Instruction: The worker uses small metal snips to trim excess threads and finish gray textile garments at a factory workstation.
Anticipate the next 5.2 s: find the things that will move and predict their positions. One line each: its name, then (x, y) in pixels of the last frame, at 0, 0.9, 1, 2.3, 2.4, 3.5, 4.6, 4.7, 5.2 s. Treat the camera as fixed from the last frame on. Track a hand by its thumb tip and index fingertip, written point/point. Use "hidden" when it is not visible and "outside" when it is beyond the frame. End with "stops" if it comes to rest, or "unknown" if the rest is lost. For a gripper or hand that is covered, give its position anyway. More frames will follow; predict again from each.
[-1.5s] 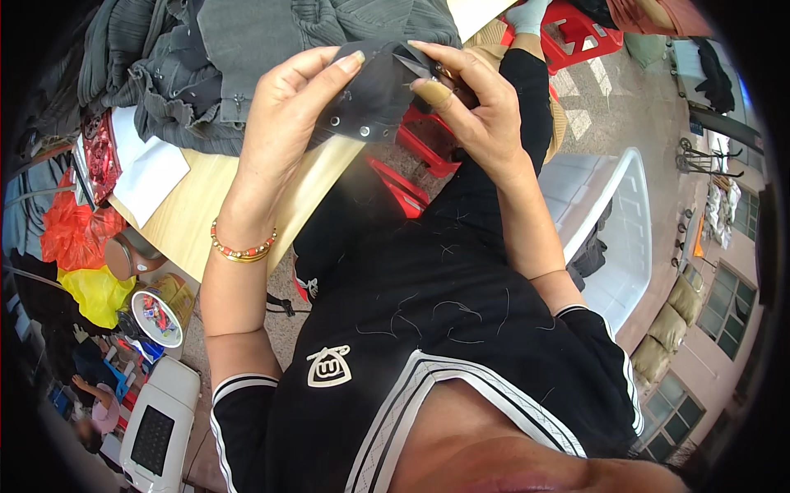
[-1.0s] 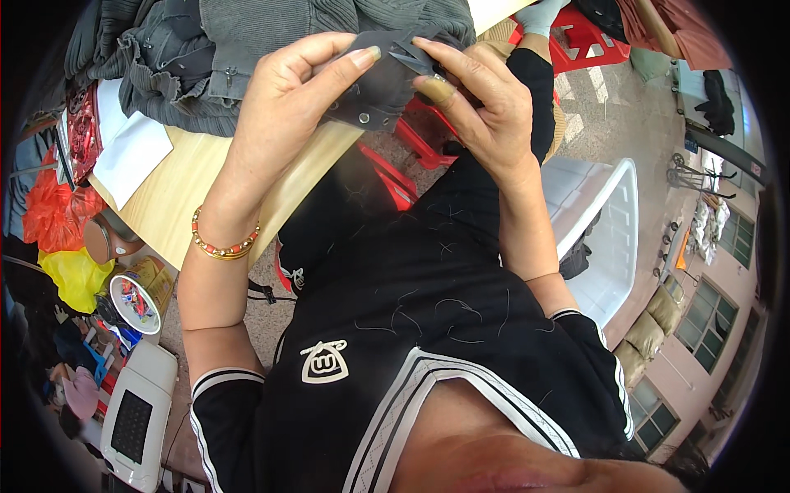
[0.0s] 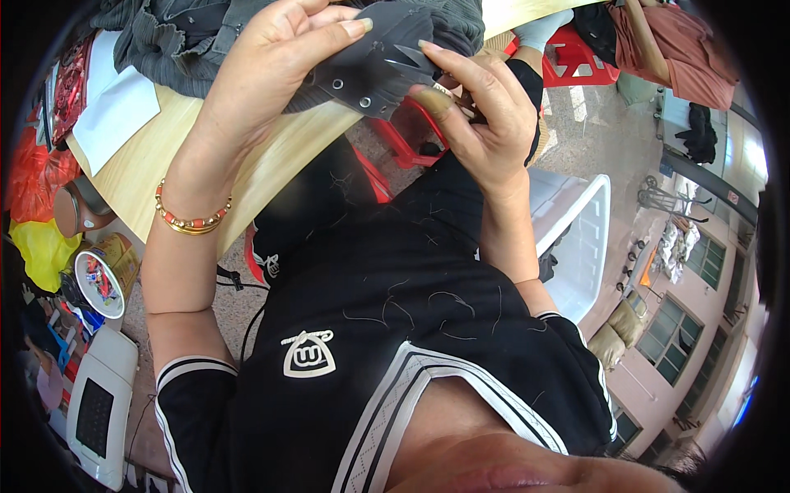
small metal thread snips: (432, 74) (433, 70) (434, 71) (505, 44) (505, 40) (424, 60) (440, 52) (444, 45) (487, 23)
gray ribbed garment with snaps: (370, 43) (361, 61) (362, 62) outside outside outside (361, 26) (360, 30) outside
left hand: (365, 12)/outside (358, 42)/outside (359, 43)/outside (349, 26)/(347, 27) (349, 23)/(351, 25) (346, 11)/outside (328, 9)/outside (332, 7)/(353, 0) (349, 25)/(355, 18)
right hand: (410, 96)/(423, 48) (421, 90)/(428, 48) (421, 90)/(427, 49) (468, 34)/(474, 40) (468, 32)/(472, 34) (400, 73)/(418, 21) (412, 60)/(425, 17) (412, 54)/(428, 12) (449, 32)/(446, 22)

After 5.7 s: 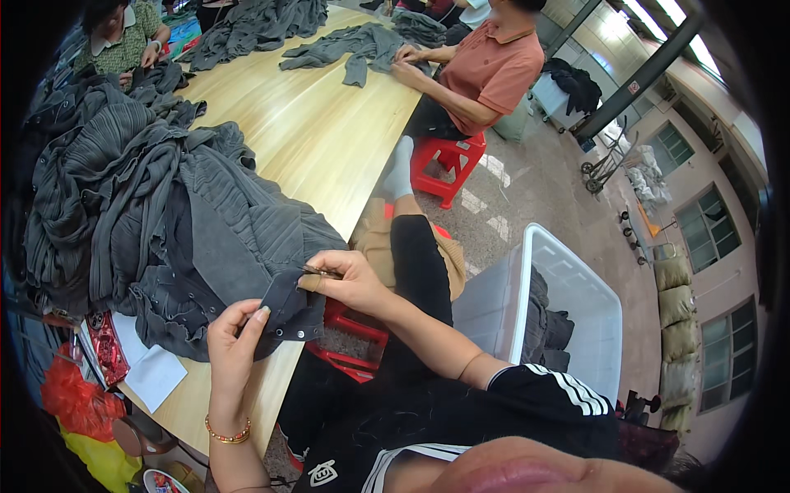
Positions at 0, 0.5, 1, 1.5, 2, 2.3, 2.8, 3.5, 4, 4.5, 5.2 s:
small metal thread snips: (322, 272) (312, 286) (307, 287) (307, 284) (307, 284) (306, 278) (311, 250) (298, 300) (298, 298) (300, 302) (298, 279)
gray ribbed garment with snaps: (247, 253) (243, 270) (253, 273) (255, 273) (250, 269) (253, 267) (275, 291) (261, 301) (259, 303) (259, 304) (269, 314)
left hand: (261, 310)/(264, 303) (250, 290)/(258, 280) (253, 288)/(260, 276) (256, 289)/(263, 276) (254, 289)/(261, 275) (253, 288)/(261, 276) (258, 293)/(264, 283) (242, 284)/(253, 282) (245, 282)/(254, 292) (237, 277)/(249, 276) (255, 287)/(266, 275)
right hand: (300, 280)/(302, 277) (305, 297)/(294, 267) (303, 298)/(289, 272) (304, 296)/(292, 270) (304, 295)/(292, 272) (303, 291)/(294, 264) (301, 271)/(298, 266) (294, 314)/(282, 287) (297, 311)/(284, 288) (301, 313)/(286, 290) (288, 300)/(281, 264)

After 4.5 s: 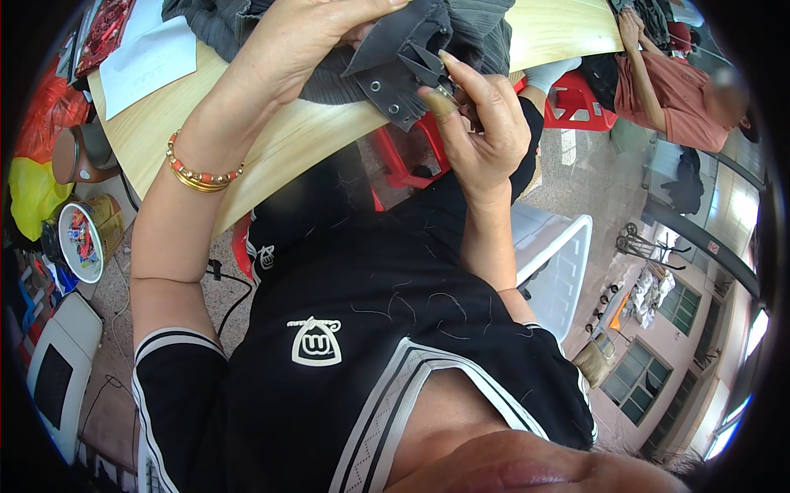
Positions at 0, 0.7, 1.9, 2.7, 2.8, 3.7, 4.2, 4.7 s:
small metal thread snips: (442, 83) (471, 61) (590, 116) (670, 216) (683, 217) hidden hidden (675, 321)
gray ribbed garment with snaps: (389, 43) (391, 62) outside (622, 95) (638, 91) (617, 134) (645, 235) (597, 264)
left hand: outside/(410, 5) (418, 19)/(435, 22) (598, 128)/(600, 111) unknown
right hand: (422, 94)/(447, 57) (435, 68)/(463, 29) (575, 109)/(581, 72) (674, 212)/(668, 181) (683, 220)/(680, 183) (708, 275)/(715, 213) (717, 222)/(712, 171) (660, 320)/(667, 287)

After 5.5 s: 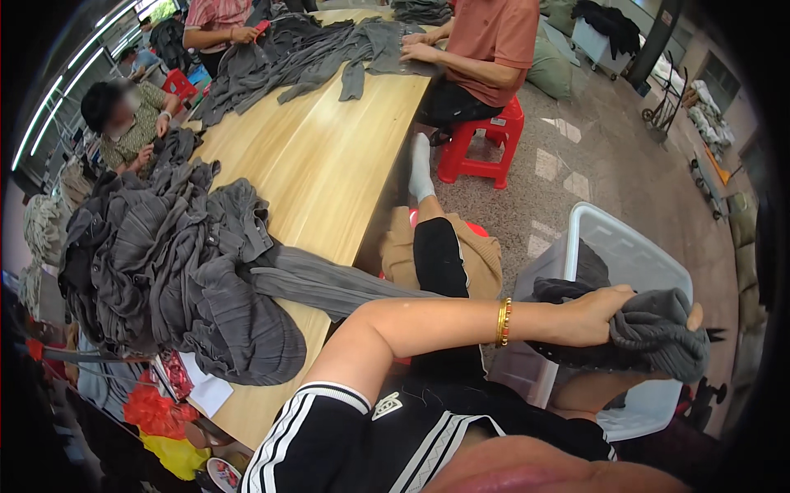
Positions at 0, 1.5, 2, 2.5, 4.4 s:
small metal thread snips: (709, 334) (480, 292) (482, 288) (481, 285) (474, 288)
gray ribbed garment with snaps: (630, 330) (575, 333) stops
gray ribbed garment with snaps: hidden (127, 257) (127, 257) (148, 260) (231, 340)
left hand: (633, 335)/(641, 314) (323, 253)/(315, 228) (98, 248)/(71, 244) (136, 259)/(122, 247) unknown
right hand: (681, 355)/(686, 327) (467, 293)/(458, 294) (469, 289)/(461, 290) (467, 289)/(460, 289) (459, 287)/(451, 290)

